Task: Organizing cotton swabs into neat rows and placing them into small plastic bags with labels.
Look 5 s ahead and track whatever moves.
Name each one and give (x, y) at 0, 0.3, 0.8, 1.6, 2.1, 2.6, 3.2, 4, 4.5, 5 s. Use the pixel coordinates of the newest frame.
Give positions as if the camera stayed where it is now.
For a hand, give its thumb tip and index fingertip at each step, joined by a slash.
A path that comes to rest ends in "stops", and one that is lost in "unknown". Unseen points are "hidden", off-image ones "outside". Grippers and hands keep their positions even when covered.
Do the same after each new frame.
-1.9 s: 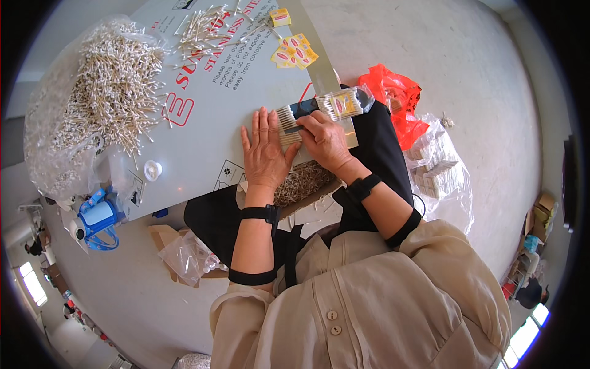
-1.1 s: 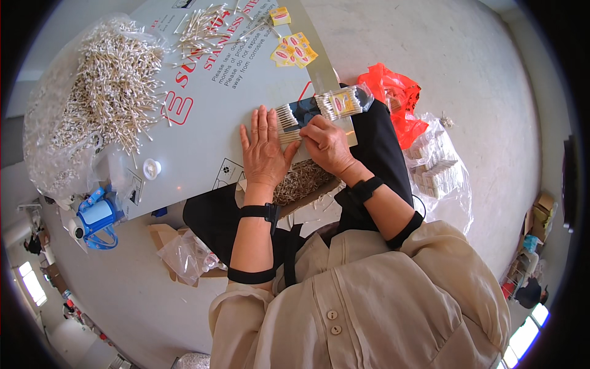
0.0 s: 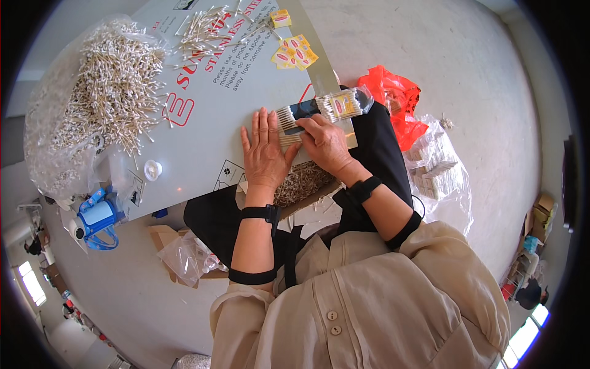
row of cotton swabs: (288, 126) (287, 127) (288, 127) (288, 128) (289, 130) (290, 131) (289, 128) (302, 118) (310, 112) (311, 110)
pair of cotton swabs: hidden hidden hidden (288, 109) (288, 110) (279, 101) (266, 94) stops
right hand: (305, 134)/(300, 123) (304, 133)/(299, 122) (302, 134)/(300, 126) (299, 127)/(296, 118) (296, 122)/(294, 115) (278, 96)/(282, 95) (303, 144)/(291, 121) (333, 116)/(332, 88) (336, 119)/(340, 89) (337, 117)/(339, 90)

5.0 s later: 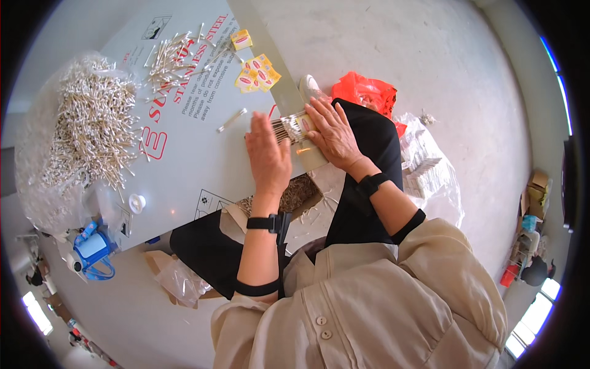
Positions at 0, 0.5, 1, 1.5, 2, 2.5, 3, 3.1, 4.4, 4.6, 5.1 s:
small clear swab bag with yellow label: (301, 125) (307, 123) (309, 122) (309, 123) (313, 120) (317, 118) (321, 118) (320, 118) (325, 115) stops
row of cotton swabs: (279, 130) (278, 134) (283, 132) (286, 130) (293, 127) (302, 125) hidden hidden hidden hidden hidden
left hand: (288, 137)/(263, 111) (266, 129)/(257, 113) (266, 127)/(257, 110) (267, 127)/(253, 112) (277, 123)/(261, 107) (280, 124)/(267, 111) (271, 130)/(262, 118) (275, 135)/(269, 124) (262, 116)/(267, 114) (265, 127)/(272, 127) (257, 116)/(269, 118)
right hand: (308, 133)/(307, 105) (314, 110)/(310, 101) (311, 110)/(305, 104) (320, 113)/(325, 105) (308, 118)/(314, 104) (304, 120)/(310, 107) (314, 114)/(315, 104) (316, 111)/(316, 102) (318, 107)/(313, 100) (324, 105)/(319, 98) (316, 108)/(313, 101)

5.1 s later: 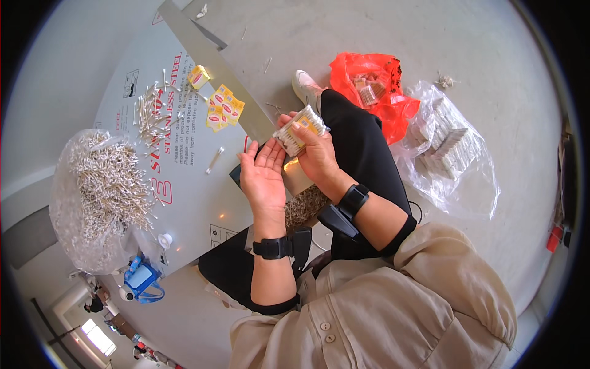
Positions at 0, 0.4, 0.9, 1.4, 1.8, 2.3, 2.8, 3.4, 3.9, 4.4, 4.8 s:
small clear swab bag with yellow label: (301, 131) (300, 131) (301, 130) (297, 134) (300, 132) (300, 134) (308, 125) (310, 163) (279, 191) (276, 194) (274, 193)
left hand: (234, 152)/(255, 141) (231, 149)/(251, 138) (243, 161)/(244, 144) (269, 155)/(259, 134) (264, 161)/(254, 144) (255, 156)/(257, 138) (267, 152)/(271, 131) (288, 183)/(294, 165) (272, 210)/(266, 212) (268, 200)/(264, 199) (273, 204)/(275, 190)
right hand: (294, 123)/(292, 114) (289, 128)/(292, 114) (321, 105)/(312, 100) (302, 108)/(289, 104) (313, 101)/(299, 94) (310, 104)/(295, 101) (307, 116)/(304, 105) (304, 137)/(295, 140) (276, 167)/(274, 167) (285, 192)/(280, 187) (284, 187)/(280, 180)

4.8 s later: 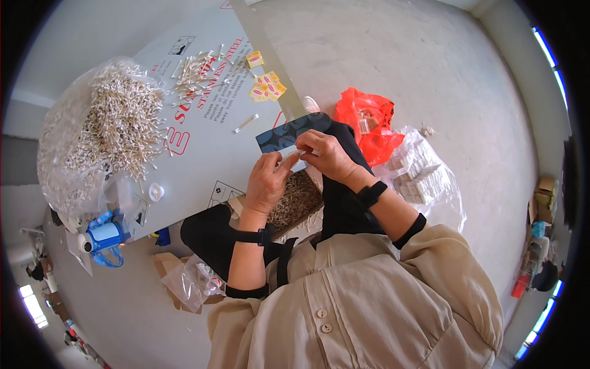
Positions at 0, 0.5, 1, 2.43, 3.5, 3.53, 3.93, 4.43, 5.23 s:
small clear swab bag with yellow label: (293, 159) (295, 158) (294, 162) (286, 160) stops
left hand: (287, 171)/(297, 154) (290, 171)/(302, 152) (286, 176)/(294, 158) (289, 157)/(288, 151) (280, 165)/(281, 154) (280, 165)/(280, 154) (282, 166)/(279, 152) stops
right hand: (302, 157)/(302, 148) (301, 157)/(299, 149) (306, 161)/(305, 157) (300, 167)/(298, 163) (300, 164)/(299, 159) (300, 164)/(300, 159) (292, 169)/(287, 159) (293, 169)/(279, 162) (299, 164)/(289, 155)

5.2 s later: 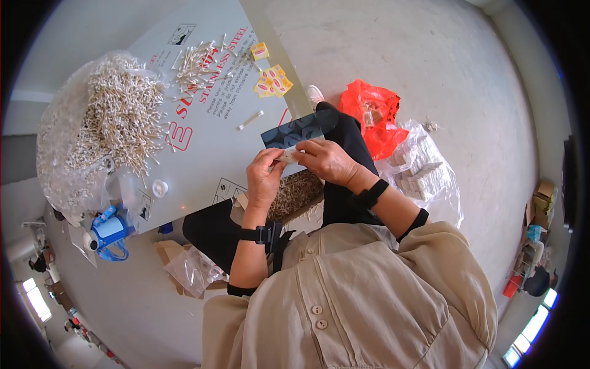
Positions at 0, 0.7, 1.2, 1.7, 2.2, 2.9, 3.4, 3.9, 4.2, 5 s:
small clear swab bag with yellow label: (288, 156) (292, 159) (291, 155) (285, 154) (285, 155) (286, 154) (284, 152) (275, 163) (281, 167) (282, 171)
left hand: (283, 162)/(282, 149) (288, 163)/(286, 157) (285, 158)/(281, 157) (278, 159)/(277, 151) (281, 156)/(281, 153) (274, 163)/(274, 162) (286, 173)/(270, 159) (288, 163)/(279, 154) (294, 167)/(283, 155) (302, 174)/(288, 162)
right hand: (304, 164)/(294, 155) (304, 162)/(304, 158) (300, 157)/(303, 153) (298, 156)/(303, 153) (296, 158)/(299, 153) (293, 155)/(299, 148) (293, 164)/(290, 158) (288, 177)/(282, 165) (286, 177)/(280, 166) (289, 180)/(288, 168)

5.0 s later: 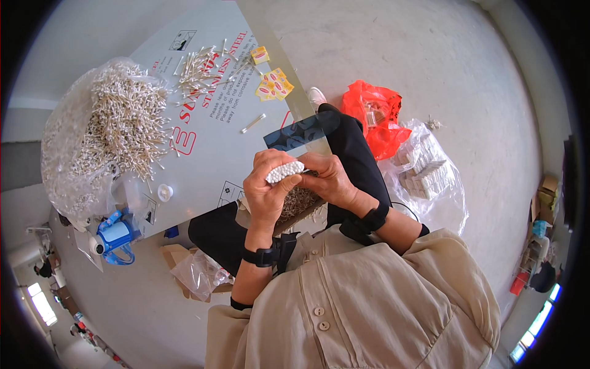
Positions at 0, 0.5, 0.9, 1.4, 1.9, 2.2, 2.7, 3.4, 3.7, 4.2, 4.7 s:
small clear swab bag with yellow label: (285, 173) (287, 179) (287, 180) (288, 159) (291, 161) (288, 155) (286, 154) (287, 153) (287, 152) (286, 158) (287, 174)
left hand: (304, 175)/(291, 164) (308, 185)/(297, 167) (310, 184)/(299, 170) (280, 165)/(274, 147) (287, 171)/(286, 157) (289, 166)/(283, 153) (288, 156)/(284, 146) (282, 155)/(279, 149) (276, 155)/(277, 151) (269, 155)/(270, 153) (274, 164)/(272, 162)
right hand: (292, 181)/(291, 169) (295, 184)/(290, 170) (294, 186)/(289, 170) (291, 169)/(292, 168) (292, 149)/(290, 155) (294, 163)/(290, 149) (291, 153)/(290, 150) (297, 152)/(297, 150) (294, 148)/(296, 146) (292, 150)/(296, 147) (283, 162)/(287, 159)

